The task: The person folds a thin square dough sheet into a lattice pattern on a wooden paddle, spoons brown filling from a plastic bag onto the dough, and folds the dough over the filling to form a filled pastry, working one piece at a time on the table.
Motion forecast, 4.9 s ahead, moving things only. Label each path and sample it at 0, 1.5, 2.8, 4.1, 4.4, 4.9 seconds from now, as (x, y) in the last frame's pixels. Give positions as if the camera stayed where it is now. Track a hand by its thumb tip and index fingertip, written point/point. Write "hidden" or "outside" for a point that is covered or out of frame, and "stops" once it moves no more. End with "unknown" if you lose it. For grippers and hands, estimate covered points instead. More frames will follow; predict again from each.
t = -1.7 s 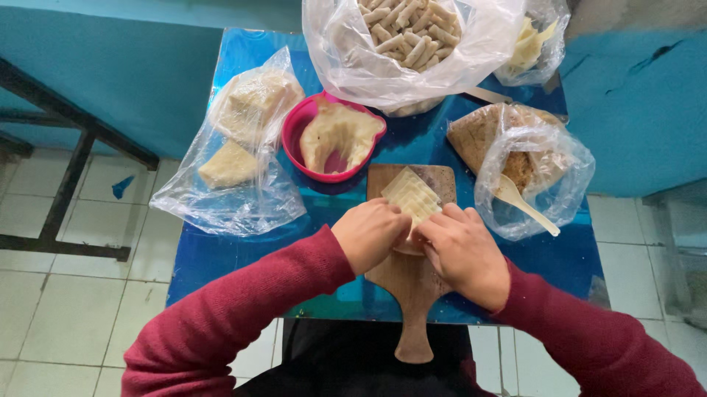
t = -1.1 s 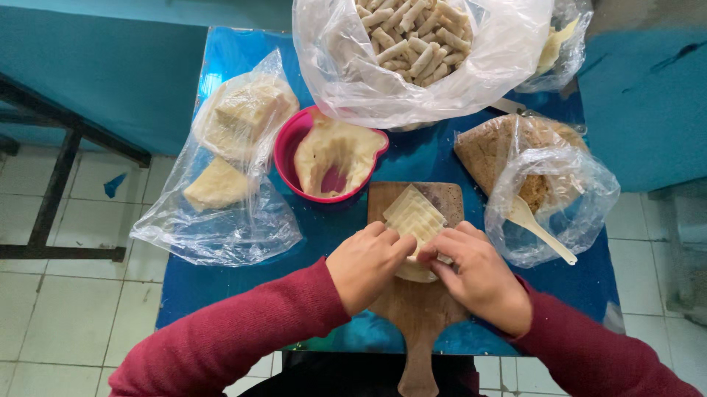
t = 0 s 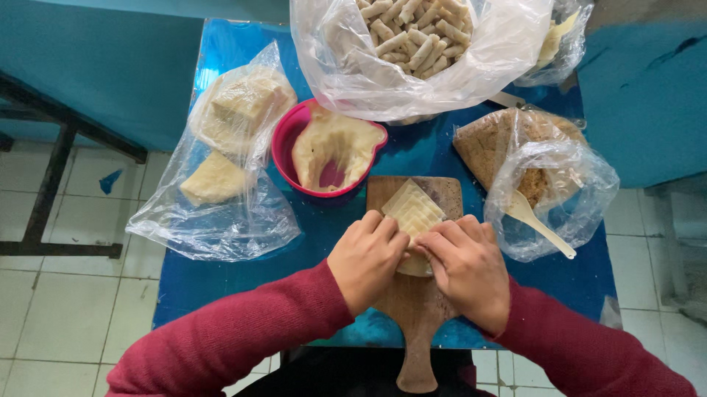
cream plastic spoon: (534, 223) (534, 223) (546, 192) (534, 224) (456, 244) (442, 256)
left hand: (402, 257)/(400, 244) (410, 248)/(403, 229) (408, 252)/(389, 230) (393, 235)/(383, 227) (394, 253)/(381, 233) (394, 257)/(380, 241)
right hand: (424, 252)/(420, 241) (547, 189)/(556, 182) (570, 197)/(567, 195) (579, 240)/(571, 234) (494, 257)/(489, 247) (483, 283)/(477, 271)

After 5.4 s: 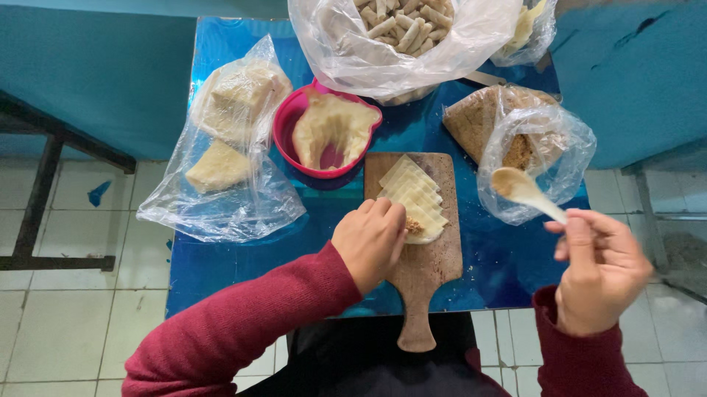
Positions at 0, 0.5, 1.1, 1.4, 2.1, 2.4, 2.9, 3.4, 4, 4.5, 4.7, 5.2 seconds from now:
cream plastic spoon: (531, 195) (523, 184) stops
left hand: (403, 233)/(397, 225) (405, 230)/(400, 224) (405, 234)/(412, 218) (402, 238)/(413, 221) (393, 245)/(405, 234) (392, 250)/(405, 238) (403, 244)/(402, 234) (400, 230)/(400, 228) (406, 233)/(399, 227) (406, 223)/(398, 214) (399, 221)/(399, 207) (401, 225)/(399, 219)
right hand: (566, 218)/(562, 216) (475, 218)/(482, 211) (431, 229)/(435, 217) (427, 231)/(426, 212) (421, 230)/(420, 217) (436, 246)/(418, 229) (426, 229)/(423, 222) (421, 236)/(420, 227) (419, 231)/(423, 227) (413, 223)/(427, 216) (417, 222)/(428, 212) (423, 224)/(420, 212)

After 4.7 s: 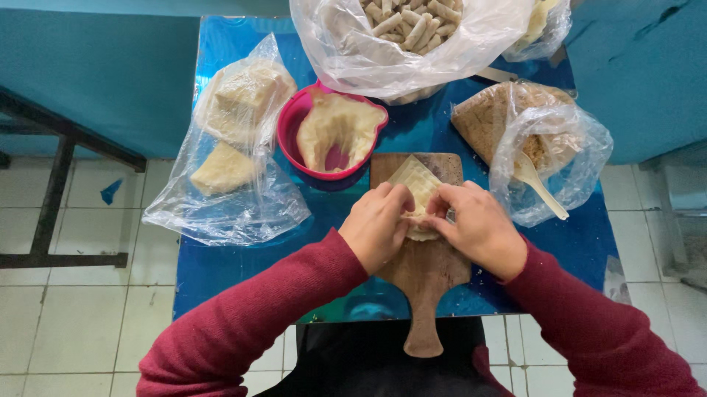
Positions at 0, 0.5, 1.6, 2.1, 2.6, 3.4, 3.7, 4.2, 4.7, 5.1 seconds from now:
thin dough wrapper: (418, 218) (421, 220) (419, 221) (419, 220) (416, 217) (419, 214) (414, 208) (419, 207) (418, 204) (416, 198)
left hand: (407, 221)/(407, 207) (409, 226)/(406, 219) (405, 237)/(407, 230) (402, 227)/(406, 221) (398, 237)/(404, 224) (397, 233)/(406, 221) (398, 218)/(405, 212) (402, 227)/(407, 217) (401, 224)/(405, 215) (397, 217)/(403, 207)
right hand: (425, 222)/(436, 212) (431, 224)/(428, 213) (431, 237)/(428, 227) (426, 226)/(434, 221) (428, 231)/(425, 218) (427, 219)/(427, 212) (426, 225)/(424, 219) (429, 216)/(426, 212) (428, 213)/(425, 209) (432, 207)/(423, 200)

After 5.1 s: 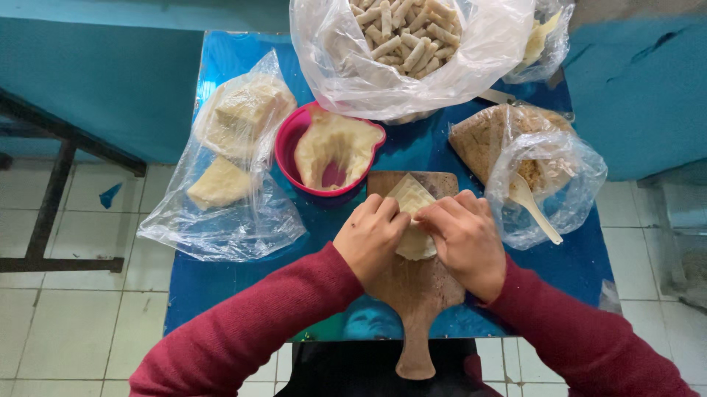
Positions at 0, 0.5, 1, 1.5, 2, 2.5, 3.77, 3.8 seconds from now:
cream plastic spoon: (531, 206) (531, 206) (531, 206) (531, 206) (535, 191) (543, 177) (443, 244) (442, 245)
thin dough wrapper: (413, 216) (410, 211) (440, 220) hidden hidden hidden hidden hidden
left hand: (394, 234)/(399, 224) (402, 230)/(402, 206) (434, 236)/(446, 218) (450, 64)/outside (438, 308)/(442, 254) (414, 280)/(410, 268) (394, 241)/(383, 240) (394, 241)/(384, 239)
right hand: (428, 226)/(420, 218) (433, 223)/(418, 205) (457, 226)/(453, 205) (531, 222)/(559, 209) (530, 195)/(537, 182) (552, 164)/(546, 158) (466, 249)/(459, 241) (466, 252)/(458, 244)

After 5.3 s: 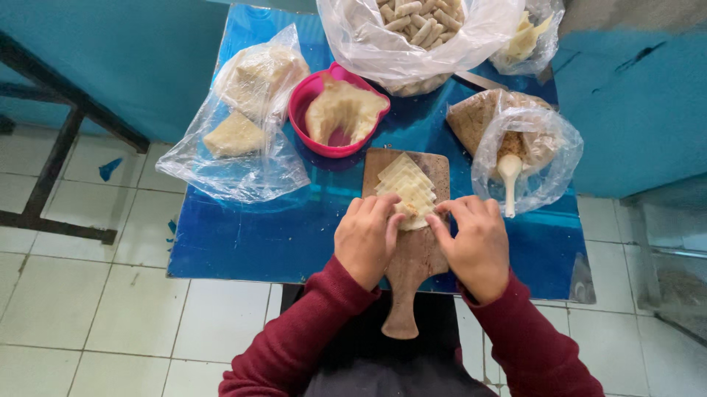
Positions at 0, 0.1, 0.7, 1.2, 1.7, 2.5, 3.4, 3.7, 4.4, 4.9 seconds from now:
left hand: (399, 216)/(398, 201) (400, 215)/(399, 203) (398, 219)/(404, 206) (395, 231)/(407, 215) (394, 229)/(398, 218) (394, 223)/(396, 220) (400, 224)/(400, 210) (397, 221)/(399, 205) (391, 227)/(400, 218) (393, 227)/(400, 216)
right hand: (434, 216)/(443, 210) (430, 217)/(438, 213) (430, 207)/(438, 196) (431, 226)/(420, 215) (429, 227)/(419, 212) (418, 234)/(418, 218) (417, 224)/(424, 223) (418, 224)/(426, 218) (420, 221)/(416, 217) (421, 224)/(416, 213)

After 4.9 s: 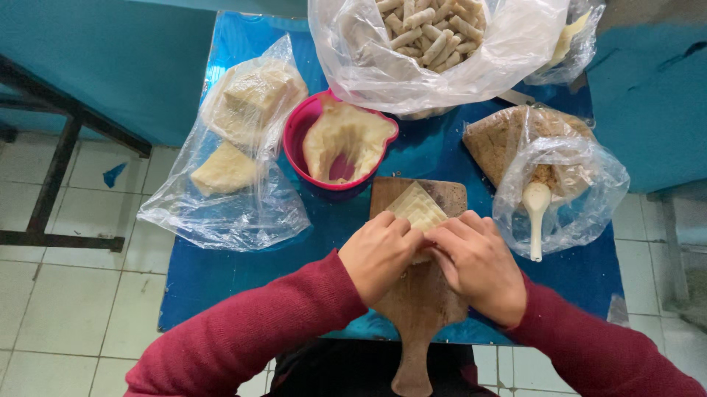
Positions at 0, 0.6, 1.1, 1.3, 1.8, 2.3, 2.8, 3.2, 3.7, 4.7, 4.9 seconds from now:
cream plastic spoon: (536, 215) (536, 215) (536, 215) (536, 215) (536, 215) (536, 215) (536, 215) (536, 215) (536, 215) (564, 198) (551, 191)
thin dough wrapper: (424, 236) (422, 230) (421, 226) (423, 226) (422, 219) (420, 204) (426, 187) (438, 220) hidden hidden hidden
left hand: (404, 254)/(411, 243) (402, 248)/(409, 235) (401, 244)/(407, 234) (402, 241)/(409, 233) (402, 233)/(407, 224) (404, 226)/(411, 211) (415, 217)/(419, 175) (448, 236)/(461, 213) (471, 30)/outside (421, 212)/(419, 193) (418, 215)/(414, 200)
right hand: (435, 253)/(430, 241) (434, 237)/(432, 229) (436, 236)/(430, 228) (433, 232)/(432, 227) (434, 228)/(430, 221) (436, 232)/(425, 209) (439, 196)/(436, 188) (456, 227)/(456, 207) (550, 263)/(563, 251) (560, 212)/(569, 196) (564, 190)/(568, 181)

